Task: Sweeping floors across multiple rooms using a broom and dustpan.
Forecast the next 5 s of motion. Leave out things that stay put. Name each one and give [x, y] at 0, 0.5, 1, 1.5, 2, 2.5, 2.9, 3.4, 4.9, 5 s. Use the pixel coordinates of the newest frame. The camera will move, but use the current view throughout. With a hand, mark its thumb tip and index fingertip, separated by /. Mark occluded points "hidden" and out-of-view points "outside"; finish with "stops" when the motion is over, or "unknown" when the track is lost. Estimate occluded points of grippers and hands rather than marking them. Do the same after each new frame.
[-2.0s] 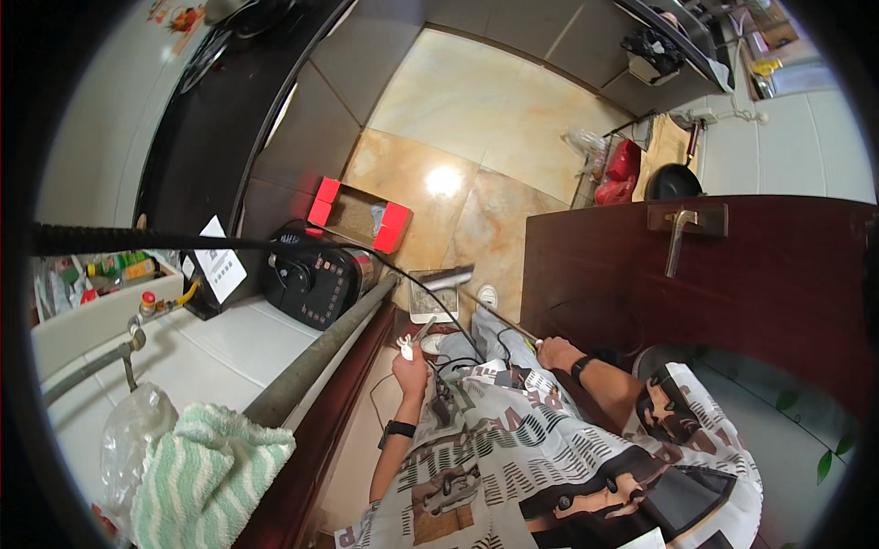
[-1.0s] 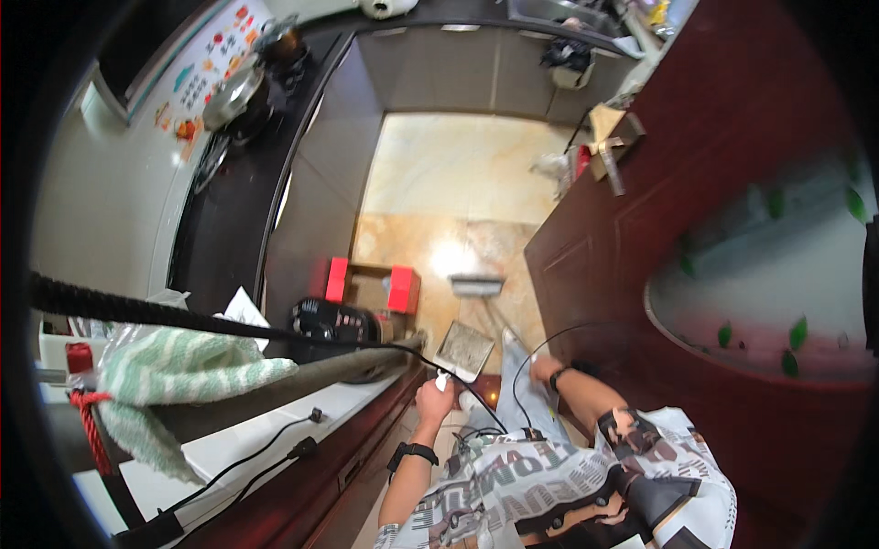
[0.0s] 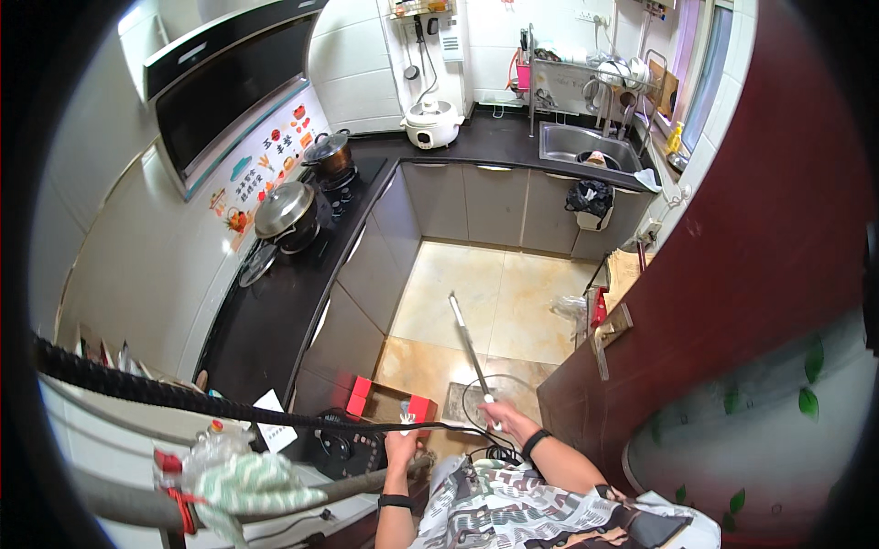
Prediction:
long-handled broom: [474, 360] [430, 298] [442, 268] [454, 237] [535, 263] [582, 283] [563, 261] [537, 269] [478, 287] [480, 286]
long-handled white dustpan: [463, 406] [449, 356] [426, 359] [439, 333] [463, 303] [458, 304] [453, 301] [461, 307] stops
glass pan lid: [257, 264] [257, 264] [257, 264] [257, 264] [257, 264] [257, 264] [257, 264] [257, 264] [270, 280] [275, 274]
left hand: [422, 422]/[421, 429] [420, 356]/[420, 364] [416, 323]/[414, 331] [437, 284]/[434, 292] [428, 267]/[426, 271] [413, 257]/[409, 261] [425, 238]/[418, 241] [431, 248]/[420, 253] [281, 285]/[270, 287] [284, 281]/[272, 283]
right hand: [485, 403]/[489, 410] [473, 302]/[487, 311] [485, 261]/[493, 260] [489, 250]/[496, 252] [572, 285]/[583, 286] [584, 315]/[587, 337] [527, 285]/[529, 284] [532, 291]/[533, 293] [503, 288]/[503, 297] [505, 288]/[504, 297]

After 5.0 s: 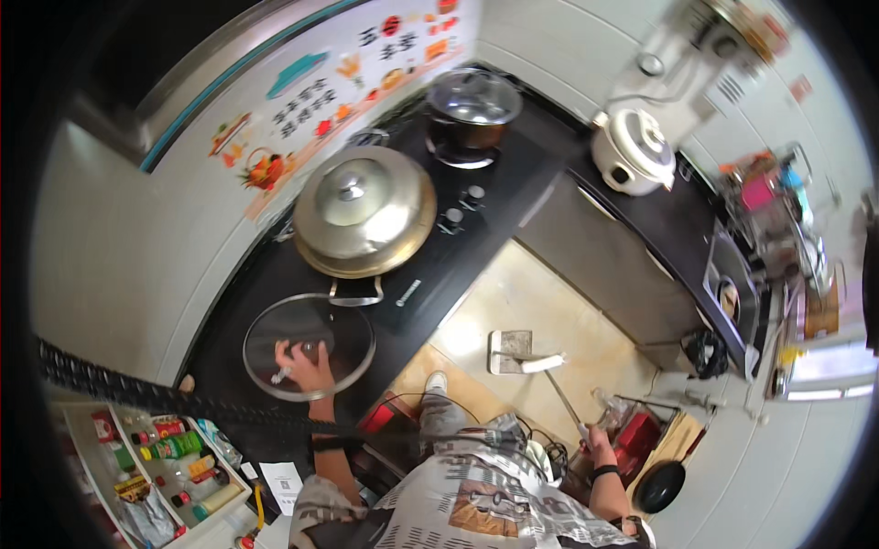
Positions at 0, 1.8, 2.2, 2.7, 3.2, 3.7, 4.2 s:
long-handled broom: [563, 399] [621, 454] [617, 454] [612, 454] [619, 434] [604, 443] [594, 429]
glass pan lid: [309, 346] [668, 484] stops
left hand: [320, 344]/[300, 342] [659, 485]/[664, 481] [658, 489]/[666, 481] [659, 489]/[666, 481] [690, 518]/[684, 512] [691, 451]/[696, 437] [671, 278]/[664, 267]
right hand: [587, 425]/[580, 433] [611, 465]/[601, 472] [605, 468]/[597, 474] [599, 469]/[590, 476] [586, 470]/[582, 473] [581, 478]/[576, 482] [579, 470]/[576, 473]

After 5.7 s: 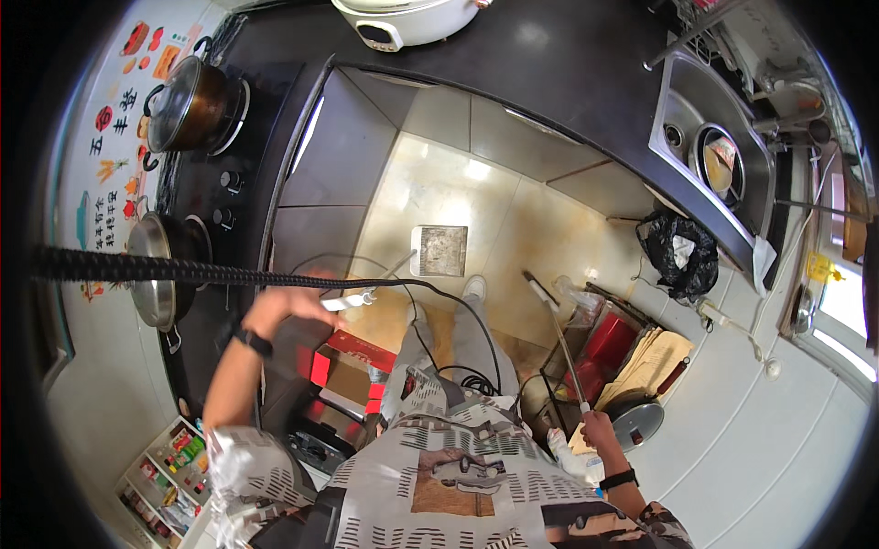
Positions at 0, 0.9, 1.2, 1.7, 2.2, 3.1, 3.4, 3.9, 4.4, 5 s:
long-handled broom: [563, 346] [460, 280] [518, 337] [617, 285] [535, 301] [491, 328] [447, 394] [406, 423] [442, 395] [458, 396]
long-handled white dustpan: [439, 251] [427, 273] [428, 288] [446, 259] [486, 230] [458, 212] [462, 237] [488, 309] [494, 309] [498, 305]
left hand: [339, 323]/[335, 269] [366, 378]/[370, 379] [363, 378]/[361, 385] [378, 329]/[363, 358] [416, 228]/[382, 248] [416, 197]/[380, 180] [435, 263]/[420, 237] [501, 364]/[512, 344] [526, 366]/[540, 355] [520, 358]/[533, 342]
right hand: [580, 413]/[580, 421] [511, 348]/[514, 348] [542, 417]/[551, 417] [579, 324]/[573, 330] [474, 350]/[467, 358] [433, 361]/[426, 362] [386, 417]/[381, 418] [321, 418]/[309, 414] [430, 347]/[424, 345] [384, 343]/[371, 335]

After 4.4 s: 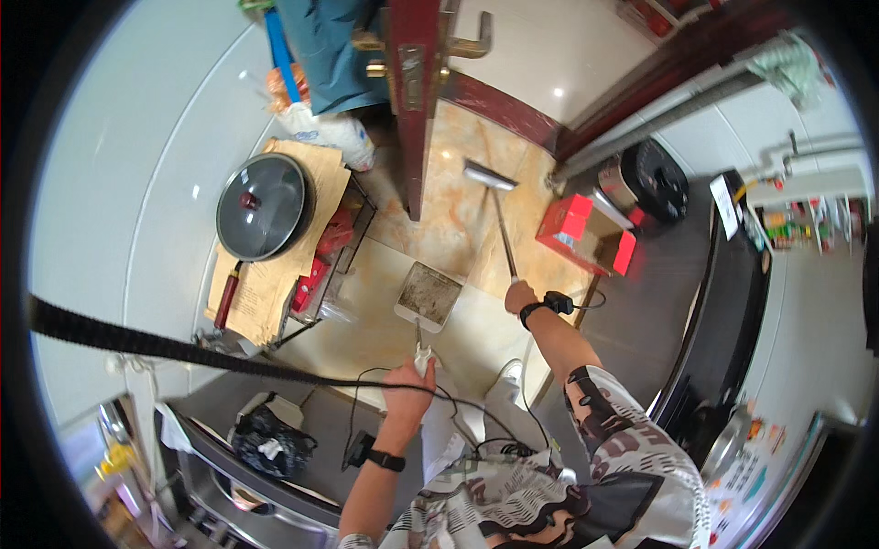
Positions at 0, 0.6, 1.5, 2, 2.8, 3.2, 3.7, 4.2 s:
long-handled broom: [503, 231] [510, 315] [583, 44] outside outside outside outside outside
long-handled white dustpan: [427, 298] [440, 305] [558, 42] outside outside outside outside outside
left hand: [432, 366]/[414, 373] [434, 359]/[417, 367] [558, 21]/[550, 30] outside outside outside outside outside
right hand: [511, 299]/[516, 300] [576, 414]/[582, 412] [603, 85]/[604, 92] outside outside outside outside outside

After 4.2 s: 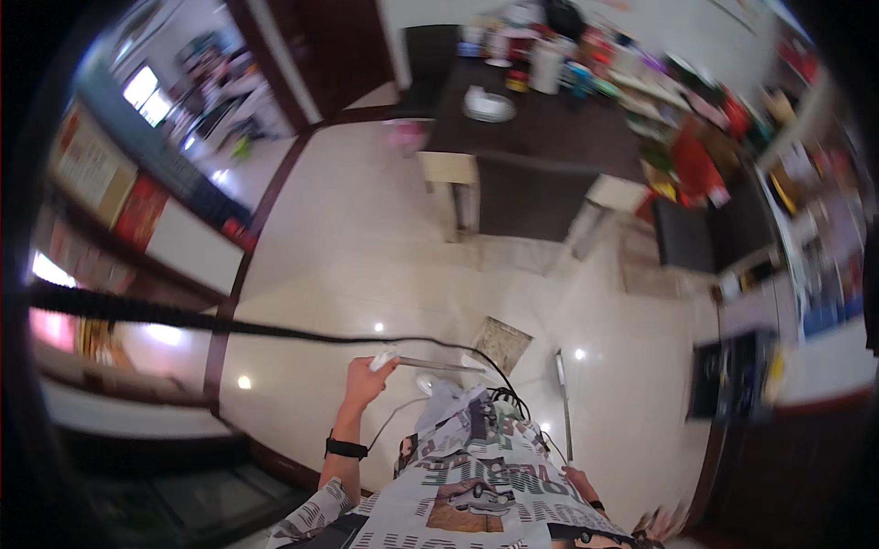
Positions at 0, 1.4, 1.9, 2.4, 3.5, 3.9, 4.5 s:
long-handled broom: [566, 412] [176, 334] [192, 411] [245, 438] [207, 409] [221, 300] [216, 310]
long-handled white dustpan: [500, 347] [141, 392] [192, 445] [227, 494] [218, 492] [166, 433] [151, 332]
left hand: [393, 362]/[385, 376] [153, 398]/[157, 405] [193, 447]/[196, 451] [247, 509]/[257, 514] [236, 503]/[245, 511] [166, 470]/[181, 492] [138, 362]/[137, 382]
right hand: [562, 468]/[563, 477] [190, 316]/[197, 311] [205, 409]/[212, 405] [247, 398]/[256, 384] [209, 369]/[219, 360] [239, 306]/[251, 315] [222, 343]/[228, 344]

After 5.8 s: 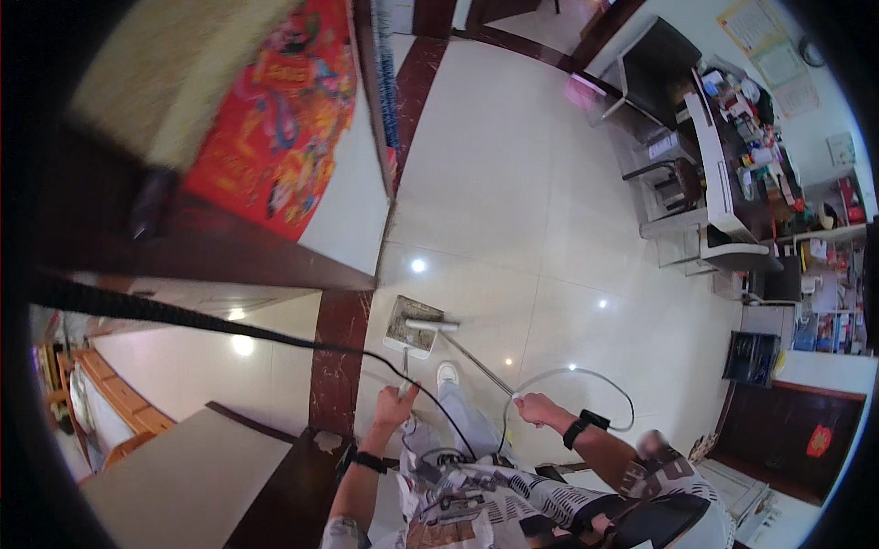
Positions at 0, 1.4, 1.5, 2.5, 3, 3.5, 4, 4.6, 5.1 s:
long-handled broom: [474, 360] [113, 399] [108, 394] [58, 327] [63, 314] [57, 324] [64, 351] [74, 359] [80, 369]
long-handled white dustpan: [413, 327] [124, 403] [117, 398] [69, 355] [61, 342] [54, 329] [59, 343] stops
left hand: [414, 386]/[401, 405] [135, 424]/[142, 426] [125, 414]/[132, 415] [74, 378]/[77, 381] [62, 348]/[65, 350] [55, 339]/[57, 339] stops
right hand: [516, 402]/[527, 414] [123, 397]/[129, 398] [118, 393]/[123, 395] [61, 321]/[62, 322] [63, 309]/[66, 305] [58, 314]/[60, 310] [63, 337]/[65, 332] [68, 339]/[69, 335] [77, 350]/[79, 347]

